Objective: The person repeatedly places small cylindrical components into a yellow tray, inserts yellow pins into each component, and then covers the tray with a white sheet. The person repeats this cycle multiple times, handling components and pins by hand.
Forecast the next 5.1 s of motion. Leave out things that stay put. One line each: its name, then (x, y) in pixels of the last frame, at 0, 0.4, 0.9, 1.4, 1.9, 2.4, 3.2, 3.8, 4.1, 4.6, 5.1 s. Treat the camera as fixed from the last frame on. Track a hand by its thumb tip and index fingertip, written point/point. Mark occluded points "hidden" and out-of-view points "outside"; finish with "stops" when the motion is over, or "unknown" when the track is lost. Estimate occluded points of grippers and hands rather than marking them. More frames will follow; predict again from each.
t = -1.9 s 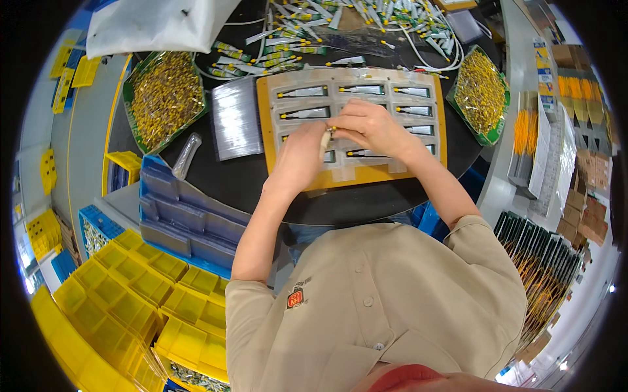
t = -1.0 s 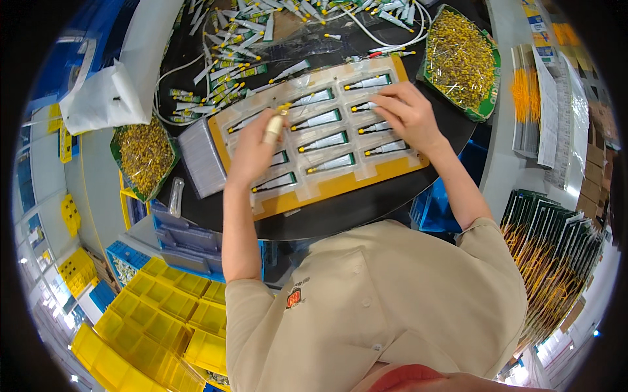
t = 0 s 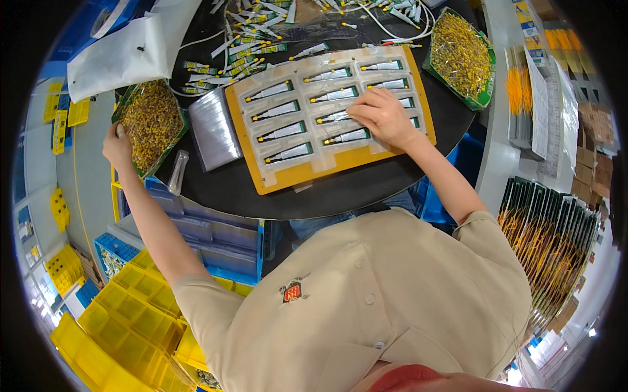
white printed sheet: hidden hidden hidden hidden hidden hidden hidden (539, 77) (538, 79) (567, 111) (352, 133)
left hand: (121, 123)/(119, 121) (176, 116)/(172, 111) (280, 114)/(288, 99) (313, 139)/(319, 132) (240, 162)/(236, 153) (282, 152)/(285, 129) (300, 143)/(300, 115) (317, 91)/(321, 68) (404, 144)/(412, 116) (416, 155)/(421, 116) (257, 101)/(239, 71)
right hand: (354, 115)/(351, 110) (406, 110)/(403, 102) (415, 126)/(412, 120) (361, 135)/(356, 128) (297, 131)/(292, 123) (322, 144)/(323, 139) (339, 87)/(336, 81) (533, 91)/(542, 92) (530, 99)/(534, 99) (559, 126)/(566, 108) (391, 182)/(375, 180)

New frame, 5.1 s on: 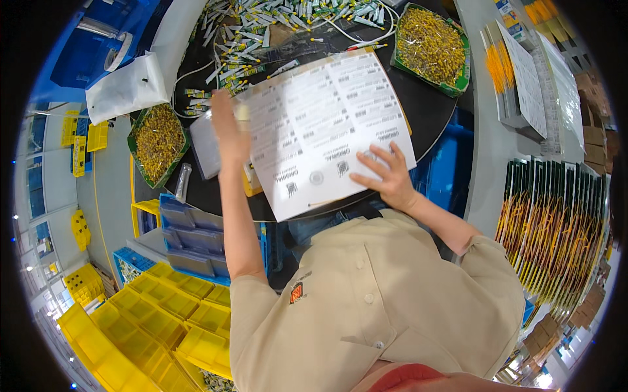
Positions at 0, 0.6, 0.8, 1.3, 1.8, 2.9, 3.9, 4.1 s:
round black turntable: (289, 59) (292, 65) (301, 62) (293, 77) (294, 58) stops
yellow slotted tray: (319, 118) (319, 118) (290, 123) (190, 131) hidden hidden hidden hidden
yellow slotted tray: hidden hidden hidden (397, 46) (340, 107) (315, 114) stops
white printed sheet: (324, 132) (313, 136) (293, 143) (172, 138) hidden hidden hidden hidden
white printed sheet: hidden hidden hidden (412, 32) (345, 120) (532, 85) hidden hidden
left hand: (242, 116)/(225, 92) (288, 121)/(275, 96) (283, 111)/(260, 86) (312, 237)/(319, 234) (222, 211)/(228, 204) (220, 159)/(211, 152) (281, 146)/(272, 141) (260, 140)/(256, 146)
right hand: (371, 177)/(353, 175) (466, 94)/(457, 90) (453, 115)/(444, 110) (429, 123)/(424, 123) (368, 107)/(355, 91) unknown

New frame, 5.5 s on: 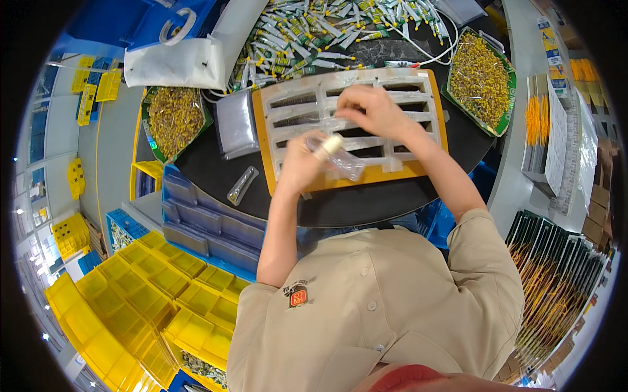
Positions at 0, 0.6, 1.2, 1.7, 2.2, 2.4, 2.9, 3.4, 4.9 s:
stack of clear plastic blisters: (336, 159) (344, 168) (363, 153) (396, 151) (399, 168) (370, 194) (245, 182) (244, 187) (244, 187)
left hand: (338, 141)/(334, 147) (349, 152)/(345, 158) (365, 138)/(359, 144) (401, 136)/(397, 145) (393, 156)/(389, 160) (365, 182)/(368, 180) (248, 191)/(244, 167) (310, 115)/(307, 89) (280, 71)/(285, 59)
right hand: (342, 113)/(340, 104) (354, 142)/(354, 132) (379, 153)/(374, 146) (406, 109)/(408, 103) (408, 154)/(407, 151) (422, 148)/(420, 144) (279, 169)/(277, 164) (373, 40)/(367, 31) (312, 61)/(304, 55)

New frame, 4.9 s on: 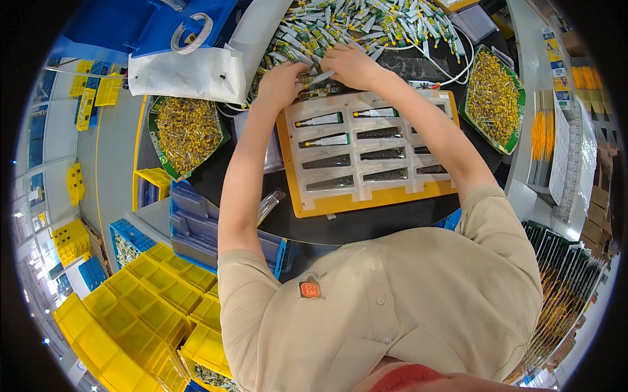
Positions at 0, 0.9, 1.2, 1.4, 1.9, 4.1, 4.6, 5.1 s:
small white and green tube: hidden (351, 177) (378, 172) (398, 181) (390, 176) stops
small white and green tube: hidden (391, 98) (378, 133) stops
left hand: (299, 84)/(303, 72) (323, 182)/(326, 169) (347, 178)/(355, 148) (369, 183)/(377, 151) (347, 162)/(333, 129) (430, 153)/(434, 142) (431, 150)/(436, 137) (505, 99)/(512, 83)
right hand: (333, 76)/(325, 69) (385, 103)/(385, 95) (369, 86)/(368, 83) (365, 58)/(362, 49) (396, 144)/(386, 146) (472, 103)/(467, 82) (470, 108)/(465, 95) (493, 105)/(492, 96)

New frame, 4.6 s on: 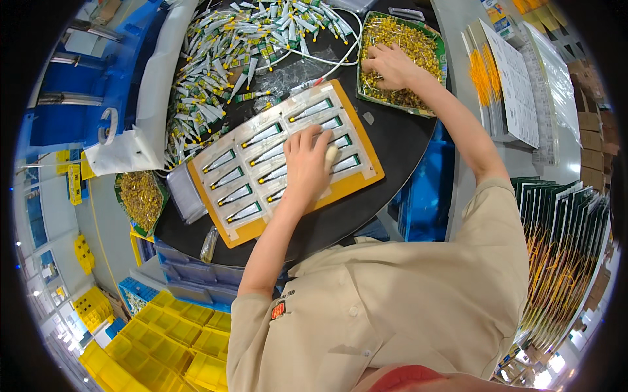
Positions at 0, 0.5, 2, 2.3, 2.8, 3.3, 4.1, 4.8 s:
bunch of yellow pins: hidden hidden (274, 151) (262, 183) (235, 150) (293, 165) (289, 168) (242, 209)
left hand: (333, 148)/(331, 133) (398, 55)/(397, 33) (273, 158)/(274, 166) (255, 198)/(255, 193) (233, 165)/(231, 157) (281, 171)/(280, 168) (287, 173)/(287, 168) (236, 223)/(236, 213)
right hand: (383, 83)/(372, 71) (402, 68)/(398, 58) (275, 154)/(264, 147) (271, 183)/(266, 178) (287, 145)/(282, 139) (333, 109)/(323, 99) (302, 172)/(291, 163) (249, 206)/(247, 203)

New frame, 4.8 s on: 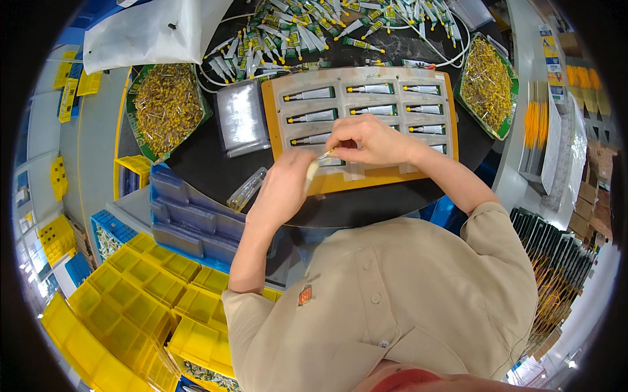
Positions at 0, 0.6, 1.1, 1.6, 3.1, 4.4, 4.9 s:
left hand: (305, 172)/(310, 159) (316, 140)/(321, 131) (144, 118)/(136, 121) (328, 146)/(304, 113) (417, 126)/(428, 101) (373, 177)/(381, 138) (404, 162)/(411, 121)
right hand: (337, 157)/(334, 152) (328, 96)/(329, 92) (333, 125)/(336, 123) (387, 136)/(389, 132) (492, 104)/(493, 102) (436, 146)/(440, 143) (429, 153)/(434, 149)

